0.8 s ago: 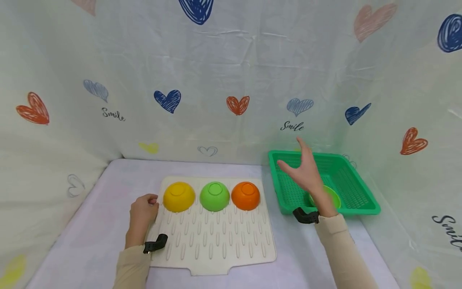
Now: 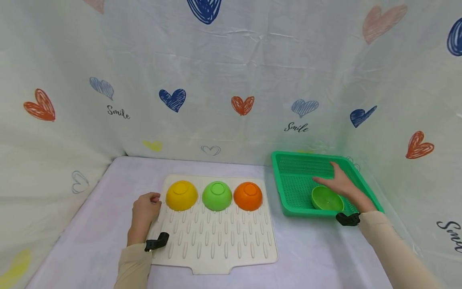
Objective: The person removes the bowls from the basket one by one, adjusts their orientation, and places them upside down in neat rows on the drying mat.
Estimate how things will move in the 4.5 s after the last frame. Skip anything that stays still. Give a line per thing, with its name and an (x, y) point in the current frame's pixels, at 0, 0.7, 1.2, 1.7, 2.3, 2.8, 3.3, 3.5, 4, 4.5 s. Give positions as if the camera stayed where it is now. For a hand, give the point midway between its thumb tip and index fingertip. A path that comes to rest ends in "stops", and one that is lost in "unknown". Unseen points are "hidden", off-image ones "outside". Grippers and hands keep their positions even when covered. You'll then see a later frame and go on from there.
light green plastic bowl: (327, 200) (327, 199) (324, 199) (323, 195) (322, 185) (312, 180) (286, 183) (278, 185) (259, 192) (246, 200)
left hand: (154, 200) (154, 201) (154, 201) (155, 201) (154, 201) (154, 200) (155, 189) (157, 182) (180, 177) (220, 195)
right hand: (323, 170) (332, 189) (336, 196) (337, 192) (335, 182) (324, 176) (298, 177) (289, 179) (270, 186) (255, 194)

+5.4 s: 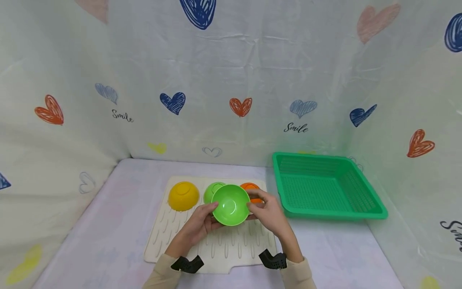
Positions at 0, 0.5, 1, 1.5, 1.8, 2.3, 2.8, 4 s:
light green plastic bowl: (231, 205) (230, 205) (226, 205) (228, 208) (230, 208) (226, 206) (220, 214) (182, 232)
left hand: (221, 205) (218, 208) (214, 205) (223, 215) (224, 217) (218, 208) (210, 216) (172, 235)
right hand: (243, 200) (242, 200) (238, 200) (234, 200) (231, 204) (229, 204) (221, 213) (185, 232)

